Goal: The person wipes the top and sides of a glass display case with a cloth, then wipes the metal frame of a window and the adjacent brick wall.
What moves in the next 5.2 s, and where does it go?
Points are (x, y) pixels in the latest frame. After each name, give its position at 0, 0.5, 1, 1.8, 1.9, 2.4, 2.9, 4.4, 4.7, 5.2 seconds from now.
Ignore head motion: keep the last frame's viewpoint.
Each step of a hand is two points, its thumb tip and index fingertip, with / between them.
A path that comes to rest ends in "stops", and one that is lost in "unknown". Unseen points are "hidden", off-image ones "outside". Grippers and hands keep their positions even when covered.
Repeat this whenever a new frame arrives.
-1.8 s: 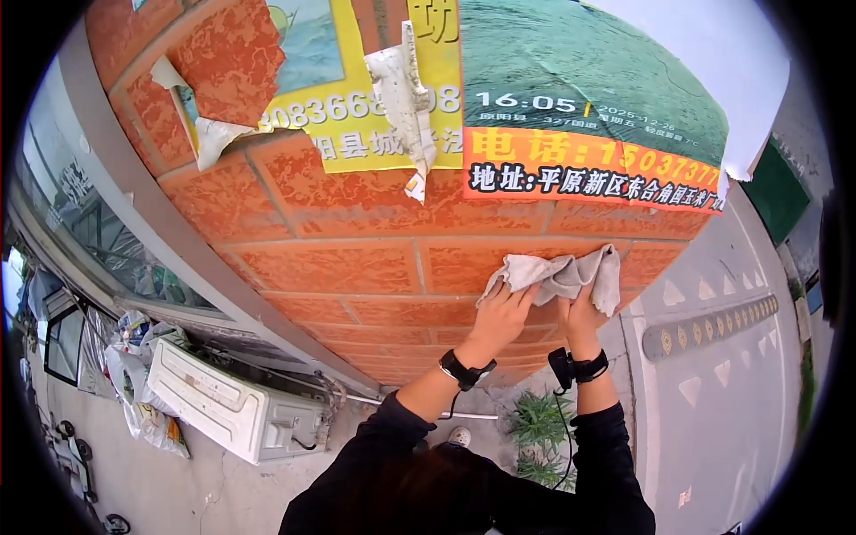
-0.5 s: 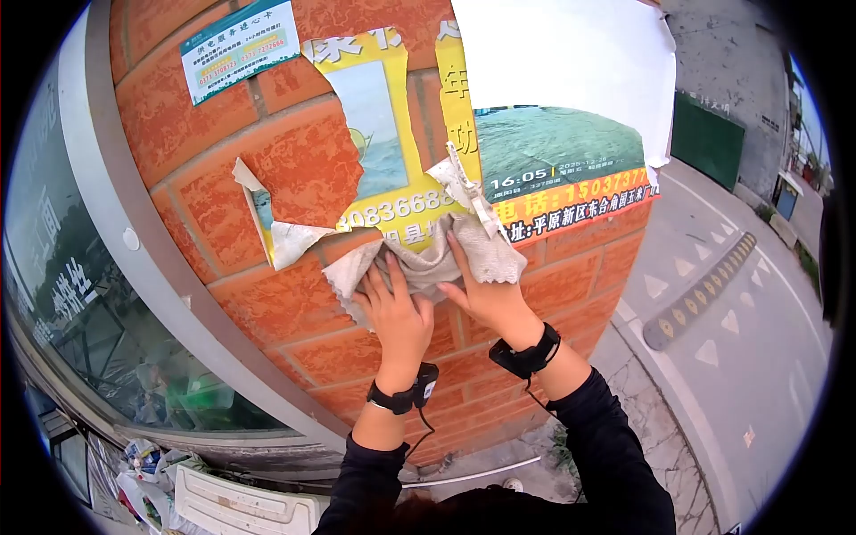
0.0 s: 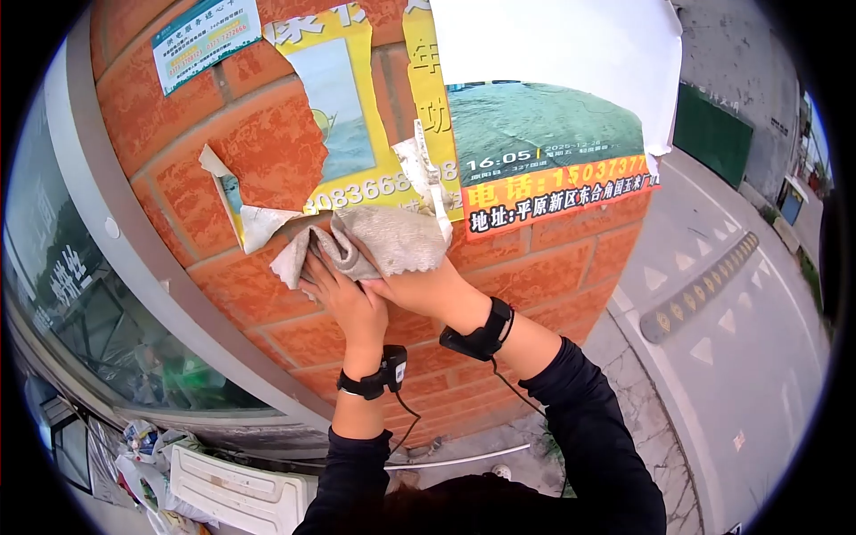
gray cleaning cloth: (361, 243) (529, 204) (515, 113) (480, 137) (482, 122) (589, 67) (593, 87) (528, 176) (530, 130) (648, 88)
left hand: (367, 269)/(323, 240) (519, 249)/(507, 205) (509, 179)/(493, 124) (486, 191)/(467, 150) (494, 190)/(473, 151) (590, 119)/(578, 73) (580, 152)/(573, 110) (514, 210)/(497, 171) (522, 163)/(500, 117) (640, 122)/(639, 87)
right hand: (368, 288)/(359, 229) (533, 231)/(562, 190) (523, 145)/(549, 95) (449, 176)/(467, 103) (459, 174)/(470, 98) (585, 75)/(606, 32) (576, 118)/(590, 68) (511, 223)/(529, 163) (516, 179)/(527, 115) (642, 97)/(664, 76)

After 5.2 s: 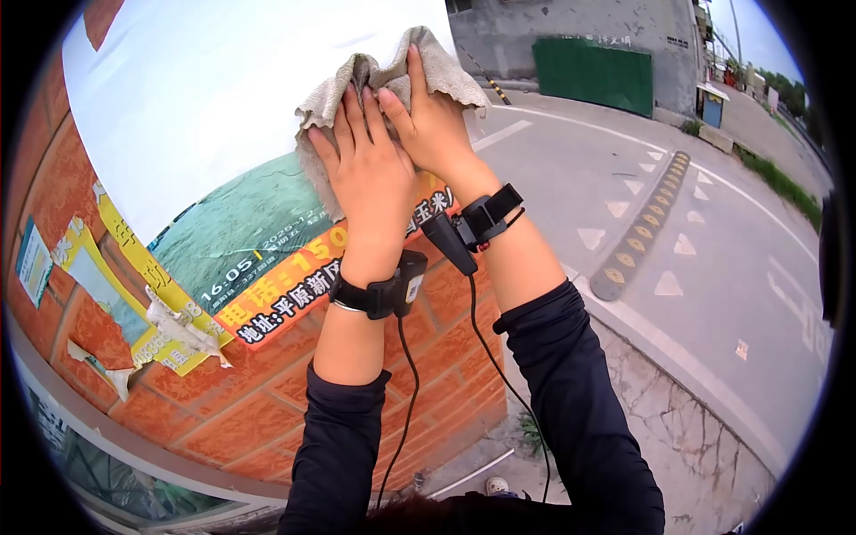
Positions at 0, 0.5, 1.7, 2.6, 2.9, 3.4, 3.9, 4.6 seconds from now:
gray cleaning cloth: (385, 83) (399, 153) (342, 263) (105, 346) (83, 341) (123, 343) (257, 411) (207, 377)
left hand: (388, 135)/(364, 93) (392, 205)/(374, 160) (351, 313)/(326, 276) (118, 370)/(91, 349) (99, 374)/(77, 356) (140, 374)/(121, 350) (261, 430)/(241, 410) (217, 402)/(189, 382)
right hand: (375, 102)/(416, 49) (384, 169)/(430, 115) (348, 277)/(381, 215) (127, 397)/(106, 350) (93, 386)/(73, 342) (132, 381)/(119, 338) (269, 432)/(252, 399) (218, 403)/(201, 362)

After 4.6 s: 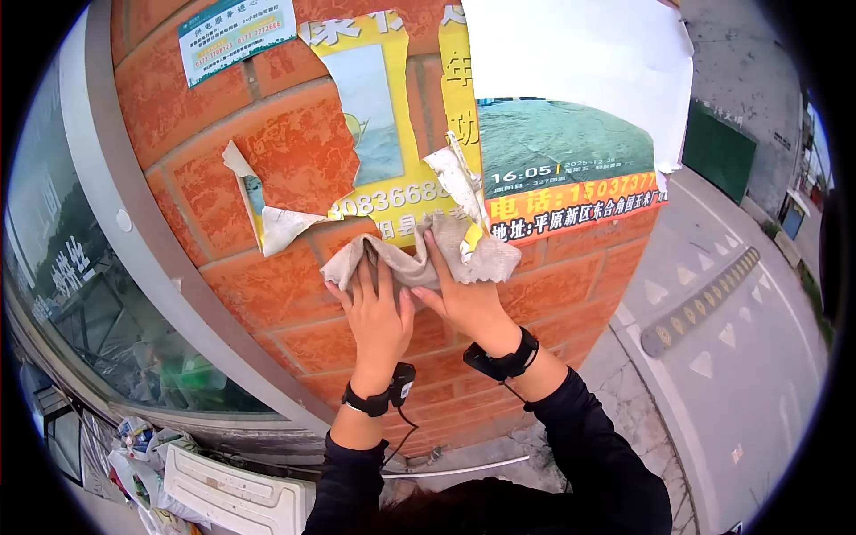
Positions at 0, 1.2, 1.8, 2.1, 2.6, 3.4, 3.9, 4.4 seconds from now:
gray cleaning cloth: (417, 261) (492, 296) (470, 307) (449, 347) (457, 330) (504, 301) (579, 288) (495, 318)
left hand: (406, 294)/(382, 261) (467, 326)/(467, 292) (442, 352)/(427, 321) (440, 366)/(420, 344) (445, 358)/(439, 327) (495, 332)/(492, 300) (570, 313)/(570, 287) (474, 340)/(463, 315)
right hand: (416, 294)/(431, 241) (492, 307)/(515, 271) (478, 323)/(494, 290) (455, 361)/(471, 334) (451, 344)/(455, 314) (498, 320)/(499, 287) (566, 301)/(579, 275) (484, 335)/(507, 303)

